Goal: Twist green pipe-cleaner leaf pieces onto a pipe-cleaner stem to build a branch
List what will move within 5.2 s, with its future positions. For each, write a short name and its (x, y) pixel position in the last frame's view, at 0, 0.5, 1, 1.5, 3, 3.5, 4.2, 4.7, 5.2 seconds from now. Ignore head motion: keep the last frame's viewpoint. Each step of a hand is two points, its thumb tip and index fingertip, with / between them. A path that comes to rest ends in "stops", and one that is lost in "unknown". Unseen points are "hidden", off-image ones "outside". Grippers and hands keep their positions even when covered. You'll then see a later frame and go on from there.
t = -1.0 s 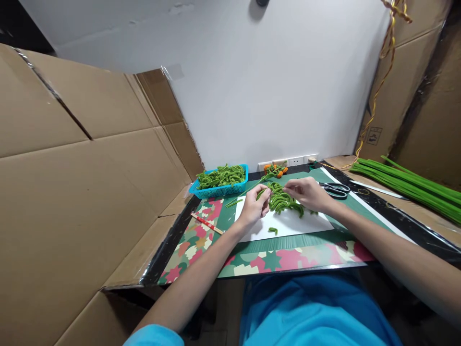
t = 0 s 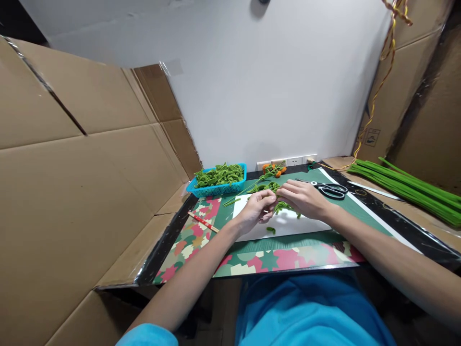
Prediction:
curved green pipe-cleaner leaf: (276, 197) (276, 192) (267, 198) (277, 196) (274, 197) (264, 197) (263, 195) (272, 187) (279, 193)
left hand: (279, 196)/(272, 203) (278, 196)/(272, 202) (280, 198)/(275, 204) (276, 204)/(276, 209) (274, 205)/(274, 210) (277, 195)/(274, 200) (275, 192)/(274, 198) (275, 192)/(272, 201) (284, 198)/(283, 215)
right hand: (280, 198)/(278, 199) (278, 194)/(279, 200) (276, 194)/(286, 203) (273, 195)/(288, 201) (270, 194)/(285, 205) (280, 195)/(279, 201) (279, 193)/(275, 194) (282, 182)/(284, 188) (278, 185)/(284, 197)

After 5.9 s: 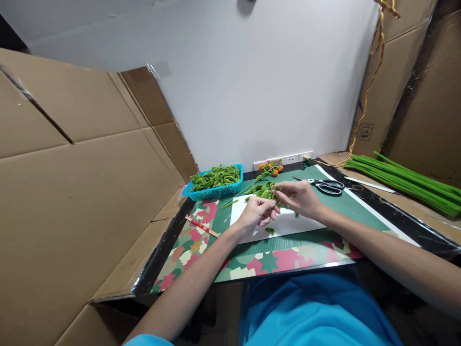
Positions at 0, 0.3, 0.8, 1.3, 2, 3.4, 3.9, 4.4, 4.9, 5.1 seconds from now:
left hand: (279, 199)/(280, 213) (276, 197)/(271, 212) (276, 195)/(271, 207) (276, 200)/(271, 210) (275, 198)/(271, 193) (269, 190)/(266, 198) (270, 190)/(269, 201) (277, 197)/(273, 200) stops
right hand: (274, 194)/(272, 195) (275, 199)/(268, 194) (275, 199)/(275, 197) (272, 201)/(274, 201) (274, 191)/(271, 189) (275, 189)/(273, 185) (277, 188)/(274, 188) (276, 192)/(277, 198) stops

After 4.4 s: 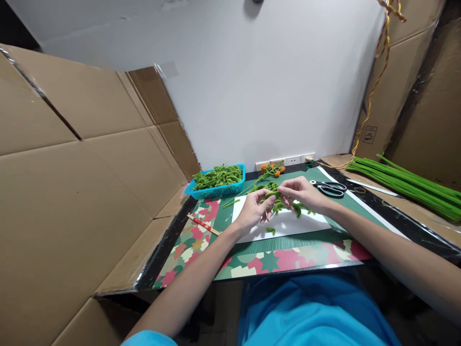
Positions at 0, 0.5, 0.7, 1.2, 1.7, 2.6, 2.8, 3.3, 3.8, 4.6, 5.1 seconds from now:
curved green pipe-cleaner leaf: (273, 193) (270, 193) (271, 193) (273, 195) (272, 195) (272, 187) (272, 186) (271, 187) (274, 193) (273, 197) (269, 221)
left hand: (279, 197)/(275, 200) (276, 194)/(272, 197) (277, 196)/(273, 198) (278, 198)/(277, 199) (280, 199)/(278, 201) (269, 189)/(268, 192) (268, 188)/(268, 193) (272, 192)/(268, 186) (277, 198)/(277, 206) (272, 202)/(267, 212) (263, 221)/(260, 221)
right hand: (278, 192)/(279, 199) (276, 196)/(277, 196) (276, 197)/(277, 197) (279, 198)/(281, 200) (278, 197)/(282, 203) (280, 187)/(277, 187) (279, 190)/(276, 185) (280, 183)/(279, 185) (274, 193)/(283, 194) (277, 195)/(284, 200) (287, 185)/(298, 194)

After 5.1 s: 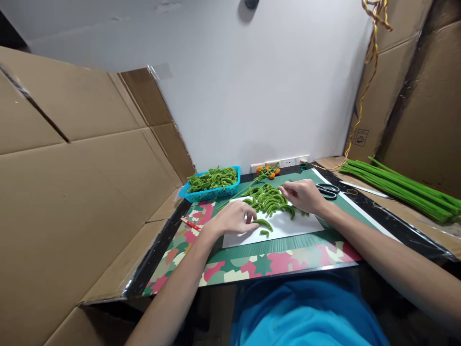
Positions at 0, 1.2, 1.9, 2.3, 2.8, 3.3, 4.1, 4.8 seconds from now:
curved green pipe-cleaner leaf: (264, 224) (270, 222) (257, 213) (257, 214) (254, 216) stops
long green pipe-cleaner stem: hidden hidden hidden hidden hidden (351, 154) (300, 174) (267, 177)
left hand: (257, 225)/(254, 225) (263, 223)/(267, 222) (253, 215)/(249, 216) (252, 211)/(248, 212) (244, 198)/(242, 205) (243, 197)/(242, 205) (260, 197)/(261, 203) (241, 188)/(241, 195)
right hand: (281, 188)/(292, 197) (293, 176)/(301, 185) (348, 171)/(354, 165) (363, 166)/(356, 166) (359, 164)/(356, 163) (355, 156)/(350, 154) (268, 194)/(256, 193) (295, 171)/(303, 176)

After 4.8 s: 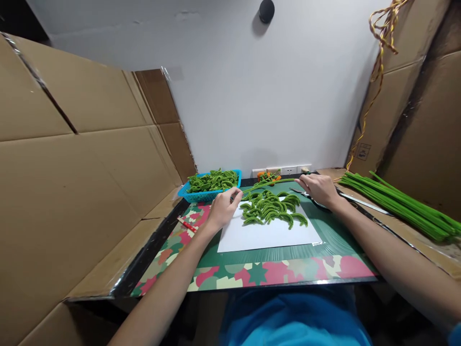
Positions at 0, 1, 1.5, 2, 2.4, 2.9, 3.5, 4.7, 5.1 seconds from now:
long green pipe-cleaner stem: (270, 184) (303, 152) (298, 180) (303, 190) stops
short green pipe-cleaner piece: (224, 208) (224, 208) (227, 204) (232, 196) (249, 197) (261, 200) (258, 200) (272, 208) (272, 207)
left hand: (242, 192)/(242, 199) (217, 190)/(217, 192) (226, 209)/(226, 208) (235, 194)/(233, 197) (256, 196)/(251, 195) (269, 207)/(265, 198) (266, 203)/(261, 196) (269, 206)/(268, 205) (269, 208)/(269, 204)
right hand: (297, 180)/(305, 185) (322, 173)/(323, 171) (324, 182)/(319, 181) (318, 177)/(311, 175) (283, 198)/(271, 189) (264, 216)/(258, 195) (265, 212)/(258, 199) (269, 213)/(267, 207) (270, 210)/(268, 206)

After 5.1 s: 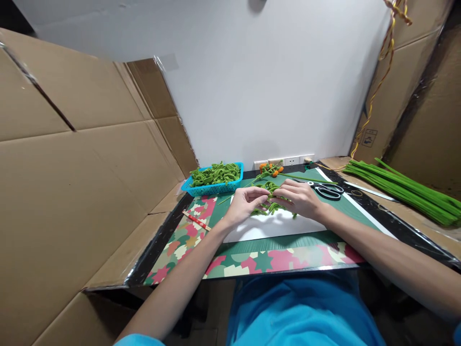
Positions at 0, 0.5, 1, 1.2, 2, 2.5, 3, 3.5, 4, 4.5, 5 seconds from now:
left hand: (271, 198)/(270, 194) (269, 197)/(268, 192) (267, 196)/(268, 193) (266, 197)/(268, 193) (261, 199)/(267, 196) (269, 197)/(268, 196) (267, 192)/(264, 196) (270, 195)/(267, 196) (272, 197)/(268, 197) (267, 195)/(267, 196) (268, 197)/(266, 200)

